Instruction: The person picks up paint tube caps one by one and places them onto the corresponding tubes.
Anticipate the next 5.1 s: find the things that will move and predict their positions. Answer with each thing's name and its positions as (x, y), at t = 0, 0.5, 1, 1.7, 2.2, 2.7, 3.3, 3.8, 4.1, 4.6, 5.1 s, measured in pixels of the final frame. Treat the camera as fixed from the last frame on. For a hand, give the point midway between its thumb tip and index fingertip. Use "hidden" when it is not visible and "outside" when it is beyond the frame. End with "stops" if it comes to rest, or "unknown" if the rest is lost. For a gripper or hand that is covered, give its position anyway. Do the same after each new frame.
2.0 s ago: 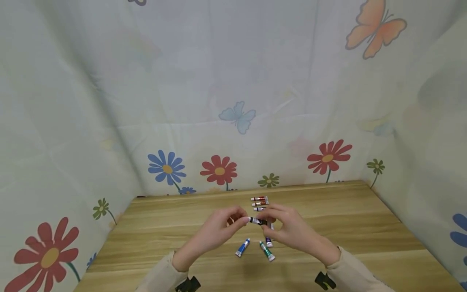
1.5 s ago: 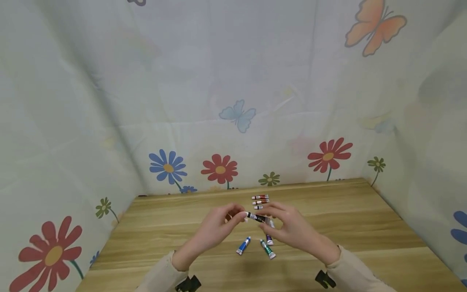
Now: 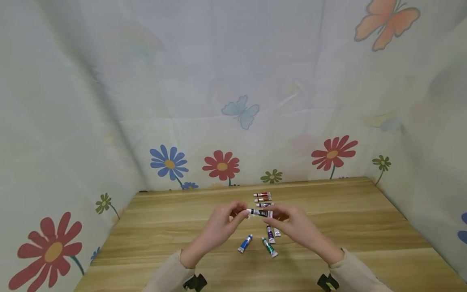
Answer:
black paint tube: (260, 213) (260, 203) (260, 197) (264, 204) (264, 205) (264, 207) stops
left hand: (245, 210) (246, 200) (245, 194) (250, 201) (250, 204) (250, 207) (249, 210) (251, 209) (250, 204) (228, 203) (224, 210)
right hand: (258, 213) (264, 200) (263, 193) (268, 201) (268, 205) (268, 206) (270, 205) (269, 205) (272, 205) (278, 209) (281, 223)

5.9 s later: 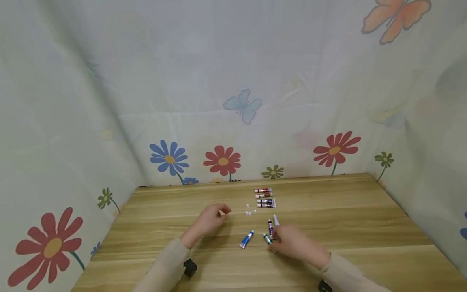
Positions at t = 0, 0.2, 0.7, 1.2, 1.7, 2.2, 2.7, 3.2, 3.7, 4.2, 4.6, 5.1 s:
green paint tube: (269, 240) (268, 241) (271, 248) (271, 251) (271, 252) (277, 247) (287, 237) (290, 225) (288, 212) (282, 205) (278, 202) (275, 200)
small white cap: (247, 205) (247, 205) (247, 205) (248, 205) (248, 206) (246, 208) (236, 211) (224, 214) (222, 209) (227, 203) (232, 200) (239, 199)
left hand: (225, 212) (227, 210) (239, 201) (245, 203) (246, 205) (243, 207) (231, 211) (221, 212) (219, 208) (223, 202) (228, 199) (235, 198)
right hand: (265, 242) (265, 243) (271, 248) (271, 253) (272, 254) (275, 248) (285, 239) (287, 227) (285, 214) (280, 207) (277, 204) (274, 201)

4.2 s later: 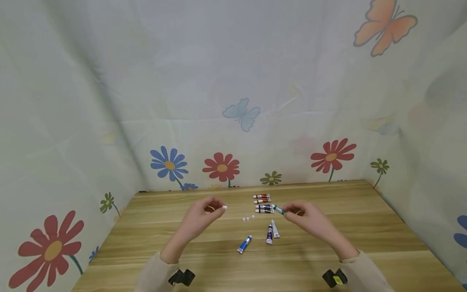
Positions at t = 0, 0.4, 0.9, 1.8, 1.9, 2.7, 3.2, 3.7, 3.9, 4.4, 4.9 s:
green paint tube: (279, 210) (275, 207) (272, 205) (265, 211) (265, 211) (260, 214) (258, 216) stops
small white cap: (225, 207) (229, 204) (236, 203) (247, 205) (248, 206) (249, 212) (248, 214) (246, 216) (246, 214) (242, 212) (242, 215)
left hand: (221, 206) (226, 203) (232, 202) (243, 205) (243, 205) (246, 210) (246, 212) (246, 215) (246, 213) (242, 211) (242, 213)
right hand: (277, 211) (274, 208) (271, 205) (263, 210) (263, 211) (260, 214) (259, 217) (255, 214) (255, 212) (258, 217) (260, 219)

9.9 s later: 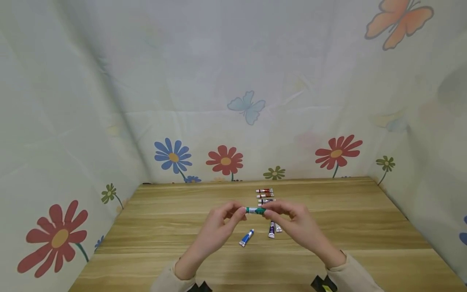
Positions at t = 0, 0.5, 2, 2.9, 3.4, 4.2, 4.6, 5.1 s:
green paint tube: (258, 211) (260, 210) (267, 194) (268, 203) (268, 208) stops
small white cap: (246, 210) (247, 209) (258, 193) (259, 203) (260, 208) stops
left hand: (243, 209) (246, 210) (252, 191) (254, 203) stops
right hand: (258, 209) (261, 205) (270, 190) (270, 201) stops

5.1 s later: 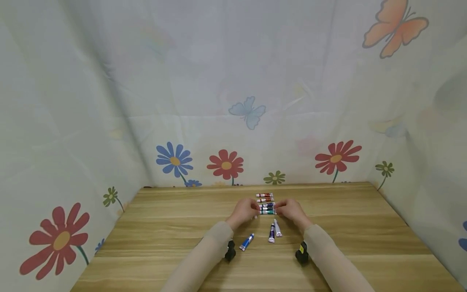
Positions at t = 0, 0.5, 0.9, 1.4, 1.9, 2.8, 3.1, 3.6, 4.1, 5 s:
white paint tube: (277, 228) (277, 228) (277, 228) (277, 228) (277, 228) (281, 233) (284, 233) (286, 234) (287, 235) (285, 223)
small white cap: hidden (247, 218) (247, 218) (247, 218) (247, 218) (247, 218) (247, 218) (247, 218) (247, 218) (246, 200)
left hand: (254, 210) (246, 207) (235, 213) (229, 219) (227, 221) (227, 221) (232, 221) (240, 217) (244, 216) (243, 200)
right hand: (270, 207) (276, 208) (279, 214) (277, 220) (272, 220) (268, 223) (272, 227) (276, 231) (278, 233) (277, 220)

